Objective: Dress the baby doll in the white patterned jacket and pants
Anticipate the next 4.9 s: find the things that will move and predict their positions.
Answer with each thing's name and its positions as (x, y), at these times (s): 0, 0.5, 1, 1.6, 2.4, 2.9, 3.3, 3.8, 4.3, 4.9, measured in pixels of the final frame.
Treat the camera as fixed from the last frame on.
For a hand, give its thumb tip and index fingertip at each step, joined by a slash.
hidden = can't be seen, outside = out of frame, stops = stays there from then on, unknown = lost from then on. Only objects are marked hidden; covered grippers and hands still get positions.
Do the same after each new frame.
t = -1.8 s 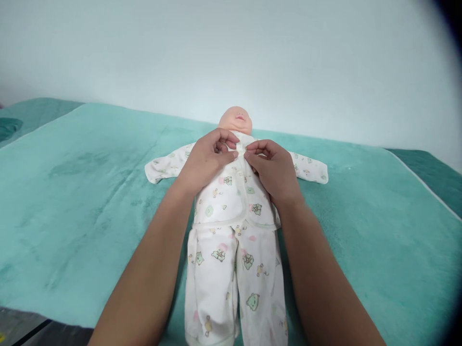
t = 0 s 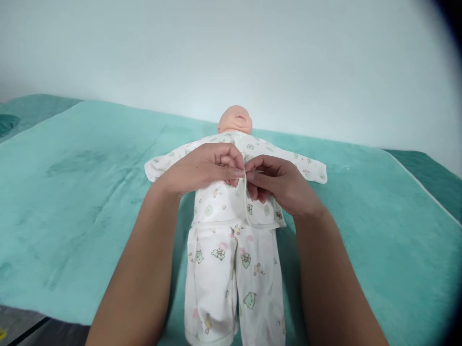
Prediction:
white patterned baby jacket: (238, 184) (238, 184) (238, 184) (238, 184) (236, 180) (235, 179) (235, 179) (237, 180) (236, 173) (237, 173)
left hand: (247, 174)/(243, 172) (244, 179)/(242, 171) (240, 181)/(245, 173) (237, 182)/(246, 173) (222, 146)/(240, 132) (221, 149)/(241, 135) (221, 150)/(242, 134) (216, 146)/(227, 135) (154, 179)/(144, 165) (150, 184)/(155, 171)
right hand: (246, 174)/(245, 176) (240, 185)/(246, 177) (245, 171)/(246, 172) (243, 172)/(245, 173) (248, 154)/(242, 138) (246, 152)/(235, 138) (243, 146)/(232, 135) (248, 149)/(242, 136) (305, 181)/(309, 168) (320, 186)/(316, 175)

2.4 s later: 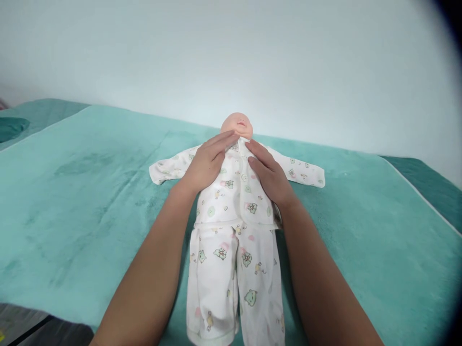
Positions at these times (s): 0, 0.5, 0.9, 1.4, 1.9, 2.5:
left hand: (225, 150)/(242, 137) (224, 153)/(243, 140) (224, 154)/(244, 140) (219, 151)/(230, 140) (158, 181)/(148, 167) (155, 185)/(159, 173)
right hand: (250, 158)/(244, 143) (247, 156)/(237, 143) (244, 151)/(234, 140) (249, 154)/(244, 141) (304, 185)/(308, 173) (318, 190)/(315, 179)

